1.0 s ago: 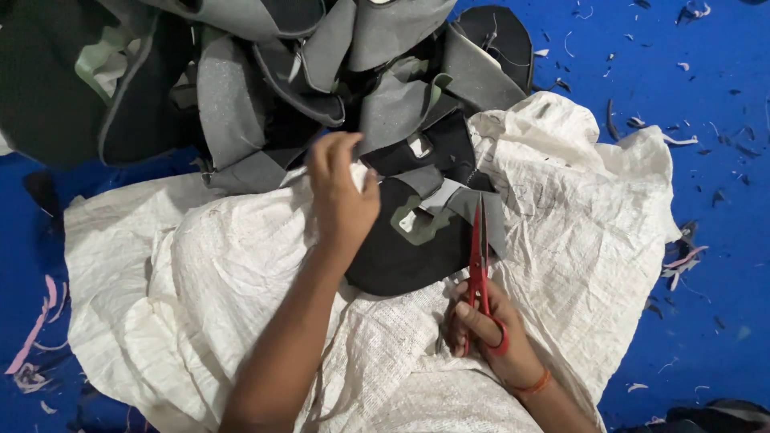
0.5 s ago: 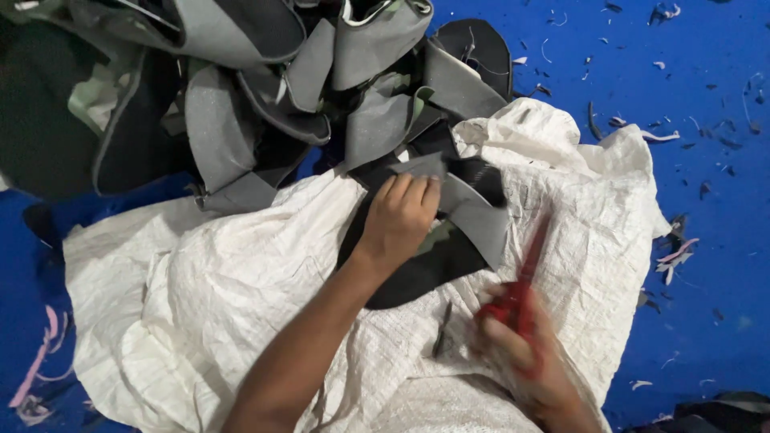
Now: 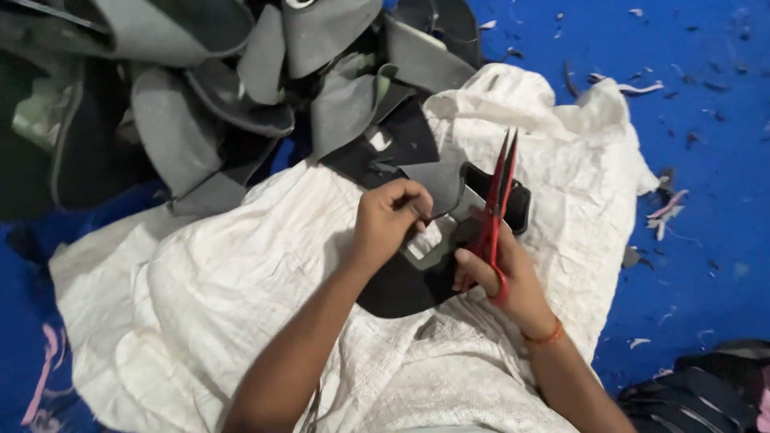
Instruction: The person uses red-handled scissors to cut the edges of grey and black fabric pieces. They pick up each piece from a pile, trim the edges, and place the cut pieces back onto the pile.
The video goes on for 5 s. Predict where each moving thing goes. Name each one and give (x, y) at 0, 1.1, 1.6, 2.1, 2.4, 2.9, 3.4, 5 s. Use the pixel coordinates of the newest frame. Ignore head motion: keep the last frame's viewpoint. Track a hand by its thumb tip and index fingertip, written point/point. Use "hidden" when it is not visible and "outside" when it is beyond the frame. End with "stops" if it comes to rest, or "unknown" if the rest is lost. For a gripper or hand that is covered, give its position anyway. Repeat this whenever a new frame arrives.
red-handled scissors: (492, 223) (438, 250) (437, 246) (474, 240) (505, 233) (414, 266) (423, 270) (467, 220)
grey and black fabric shoe upper: (439, 235) (402, 234) (405, 227) (432, 225) (408, 212) (348, 188) (411, 157) (386, 223)
left hand: (422, 201)/(424, 202) (376, 189)/(379, 193) (358, 184)/(362, 183) (419, 182)/(400, 177) (383, 195)/(390, 166) (294, 204)/(279, 143) (282, 224)/(308, 152) (379, 248)/(336, 193)
right hand: (462, 256)/(469, 213) (466, 261)/(436, 274) (458, 268)/(432, 269) (465, 283)/(454, 248) (467, 286)/(478, 228) (472, 312)/(382, 271) (509, 305)/(391, 290) (421, 256)/(440, 218)

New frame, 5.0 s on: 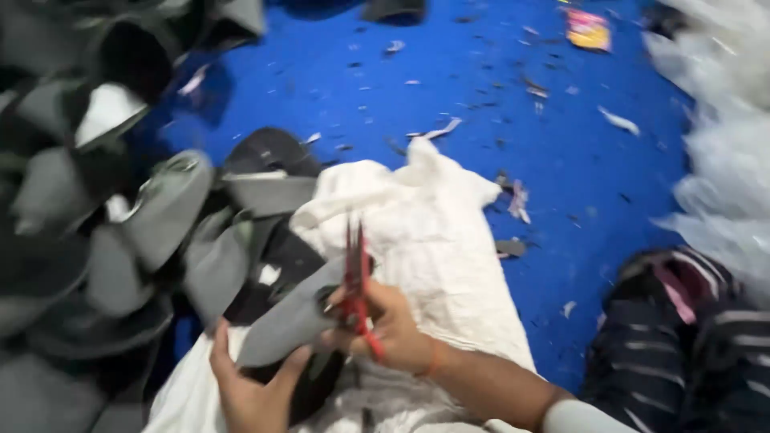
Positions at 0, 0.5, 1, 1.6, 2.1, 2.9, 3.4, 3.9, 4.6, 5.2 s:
red-handled scissors: (356, 292) (370, 324) (378, 267) (345, 343) (338, 360) (346, 338) (350, 352) (353, 343) (346, 342) (336, 360)
grey and black fabric shoe upper: (295, 327) (327, 296) (320, 283) (224, 312) (199, 313) (210, 319) (234, 313) (226, 317) (223, 331) (205, 315)
right hand: (331, 343)/(334, 301) (347, 344)/(353, 313) (369, 329)/(361, 294) (371, 401)/(332, 366) (367, 414)/(326, 382) (351, 399)/(351, 379) (343, 415)/(347, 394) (347, 393)/(355, 380) (347, 395)/(347, 377) outside/(348, 404)

